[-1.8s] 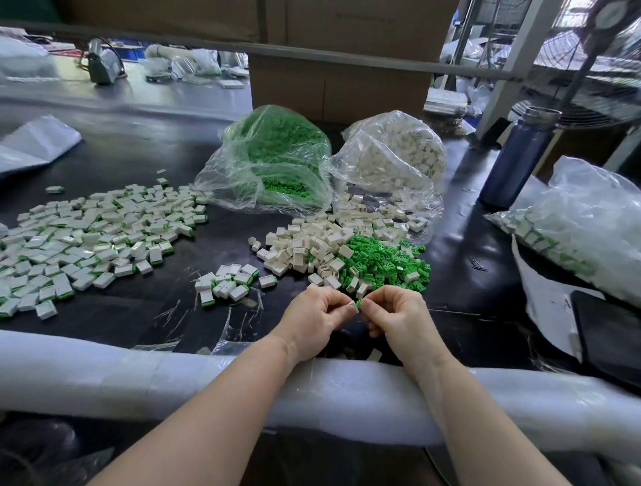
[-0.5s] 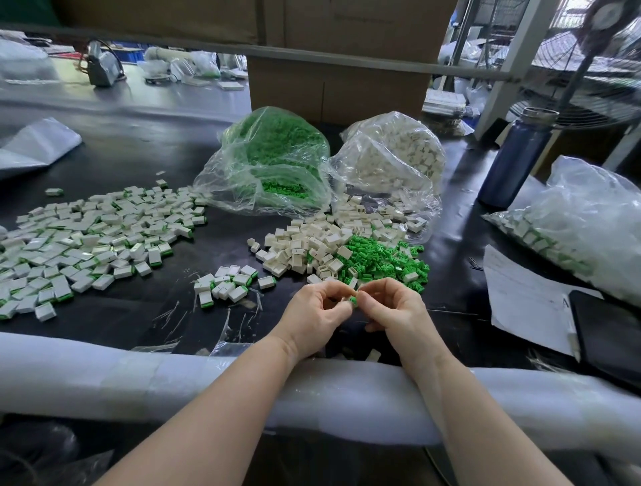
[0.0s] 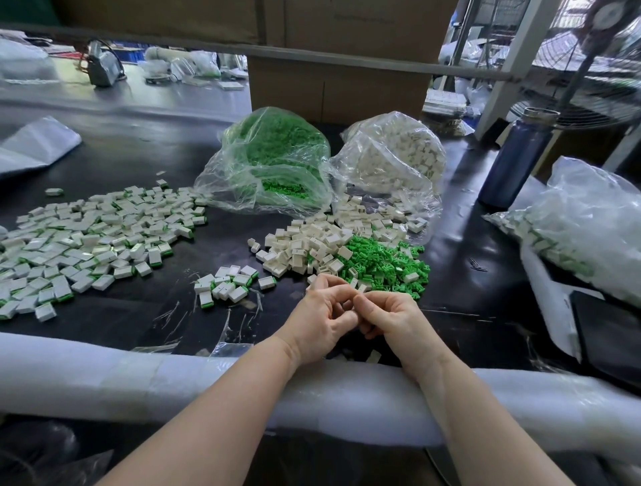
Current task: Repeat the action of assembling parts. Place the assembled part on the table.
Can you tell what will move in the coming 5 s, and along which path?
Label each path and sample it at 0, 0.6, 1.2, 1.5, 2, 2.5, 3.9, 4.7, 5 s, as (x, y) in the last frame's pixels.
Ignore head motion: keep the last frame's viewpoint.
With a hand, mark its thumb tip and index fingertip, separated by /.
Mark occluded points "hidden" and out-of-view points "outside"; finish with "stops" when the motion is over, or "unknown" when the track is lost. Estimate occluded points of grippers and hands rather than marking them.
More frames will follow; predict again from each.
white block with green insert: hidden hidden (354, 300) (353, 299) (306, 274) hidden (265, 288) stops
white block: hidden hidden hidden hidden hidden hidden (341, 298) (349, 305) (349, 313)
small green part: hidden hidden hidden hidden hidden hidden (376, 292) (356, 303) (357, 311)
left hand: (356, 310)/(367, 306) (358, 315)/(368, 312) (357, 302)/(359, 303) (357, 302)/(359, 303) (305, 274)/(310, 260) (281, 287)/(276, 277) (345, 297)/(350, 289) (348, 301)/(358, 298) (350, 308)/(358, 306)
right hand: (349, 297)/(343, 314) (350, 301)/(343, 315) (356, 297)/(357, 296) (355, 297)/(355, 302) (372, 286)/(376, 298) (398, 287)/(397, 293) (370, 294)/(371, 291) (357, 304)/(356, 300) (356, 313)/(360, 299)

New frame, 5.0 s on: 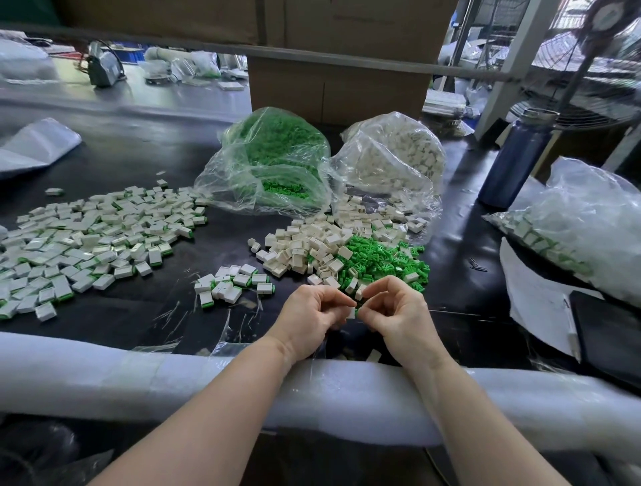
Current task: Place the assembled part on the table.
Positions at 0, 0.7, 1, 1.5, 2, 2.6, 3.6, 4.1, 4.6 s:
left hand: (350, 308)/(358, 306) (352, 316)/(359, 314) (353, 309)/(360, 303) (350, 297)/(358, 302) (352, 300)/(360, 300) (348, 305)/(355, 304) (359, 313)/(368, 304) (362, 317)/(370, 311) (361, 319)/(369, 312)
right hand: (356, 312)/(360, 299) (355, 321)/(366, 315) (355, 312)/(361, 306) (360, 300)/(359, 303) (354, 301)/(356, 306) (354, 300)/(354, 306) (346, 302)/(339, 310) (348, 307)/(343, 313) (349, 307)/(342, 314)

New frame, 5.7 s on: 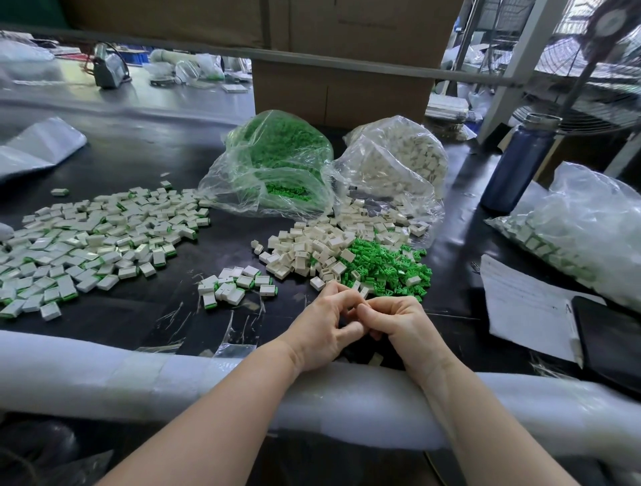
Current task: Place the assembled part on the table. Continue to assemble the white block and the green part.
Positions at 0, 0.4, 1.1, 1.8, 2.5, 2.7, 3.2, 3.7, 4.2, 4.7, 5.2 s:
white block: hidden hidden (356, 306) (291, 285) (233, 266) stops
white block: hidden hidden (333, 287) (333, 287) (333, 287) (338, 291) (339, 297) (338, 299) (342, 310) (345, 303) (345, 305)
left hand: (364, 322)/(371, 317) (364, 310)/(366, 306) (361, 308)/(360, 307) (295, 282)/(297, 265) (321, 294)/(331, 261) (333, 294)/(342, 269) (339, 294)/(343, 282) (340, 299)/(343, 280) (346, 301)/(345, 292) (348, 307)/(354, 293) (351, 307)/(357, 299)
right hand: (351, 310)/(345, 318) (355, 295)/(344, 308) (356, 302)/(358, 307) (392, 297)/(392, 287) (384, 300)/(388, 285) (384, 298)/(391, 280) (393, 303)/(392, 283) (406, 310)/(392, 296) (384, 298)/(372, 291) (372, 299)/(362, 291) (368, 299)/(365, 299)

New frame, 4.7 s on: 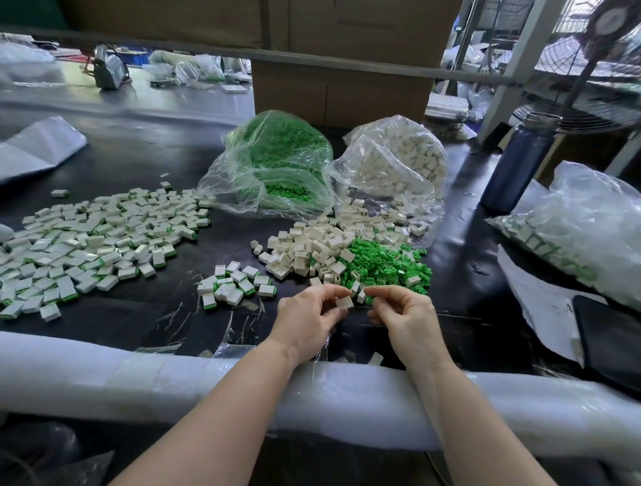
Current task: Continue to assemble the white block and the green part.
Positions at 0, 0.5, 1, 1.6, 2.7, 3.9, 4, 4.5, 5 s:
white block: (345, 303) (345, 305) (345, 304) (346, 309) (352, 319) (350, 311) (350, 313) (350, 310) (350, 307)
small green part: (369, 300) (366, 302) (358, 303) (355, 307) hidden (356, 311) (355, 313) hidden hidden
left hand: (348, 307)/(354, 293) (351, 307)/(356, 299) (354, 309)/(354, 300) (355, 311)/(355, 305) (355, 316)/(361, 315) (352, 306)/(353, 317) (352, 308)/(353, 321) (354, 316)/(355, 327) (359, 317)/(358, 300)
right hand: (371, 299)/(361, 291) (367, 299)/(364, 299) (358, 304)/(355, 299) (354, 307)/(353, 306) (354, 318)/(360, 313) (355, 310)/(360, 322) (355, 312)/(359, 323) (352, 321)/(358, 331) (357, 301)/(360, 316)

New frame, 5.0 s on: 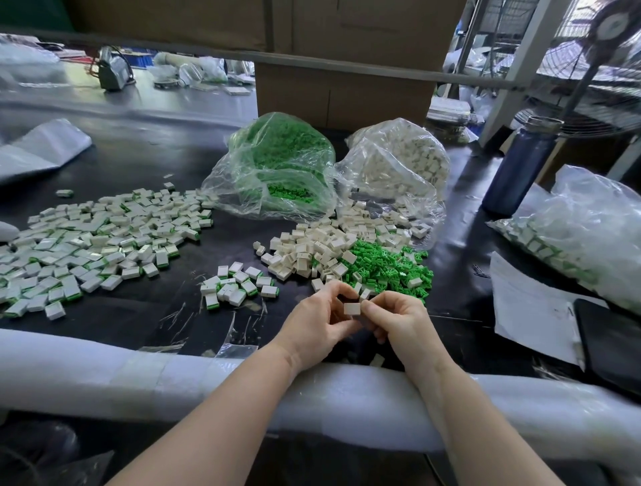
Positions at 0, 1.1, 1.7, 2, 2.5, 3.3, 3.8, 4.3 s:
left hand: (361, 318)/(359, 302) (357, 309)/(361, 315) (363, 316)/(364, 303) (354, 300)/(357, 304) (357, 313)/(361, 325) (356, 312)/(365, 318) (363, 316)/(370, 311) (368, 328)/(373, 321)
right hand: (359, 303)/(362, 317) (357, 302)/(359, 309) (361, 302)/(364, 312) (361, 302)/(361, 304) (358, 309)/(363, 317) (356, 312)/(364, 318) (351, 299)/(343, 311) (349, 312)/(340, 320)

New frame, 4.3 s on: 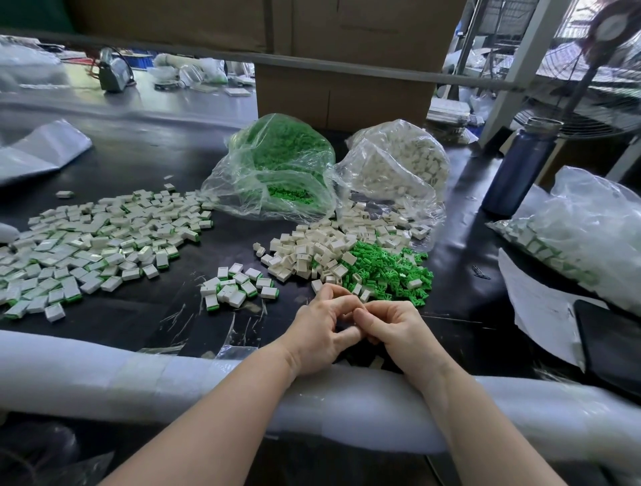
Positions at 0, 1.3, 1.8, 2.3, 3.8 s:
left hand: (368, 329)/(373, 322) (362, 328)/(371, 323) (362, 328)/(370, 323) (356, 310)/(361, 306) (358, 313)/(355, 303)
right hand: (349, 313)/(340, 321) (349, 310)/(342, 321) (350, 312)/(345, 327) (357, 306)/(351, 301) (357, 305)/(354, 305)

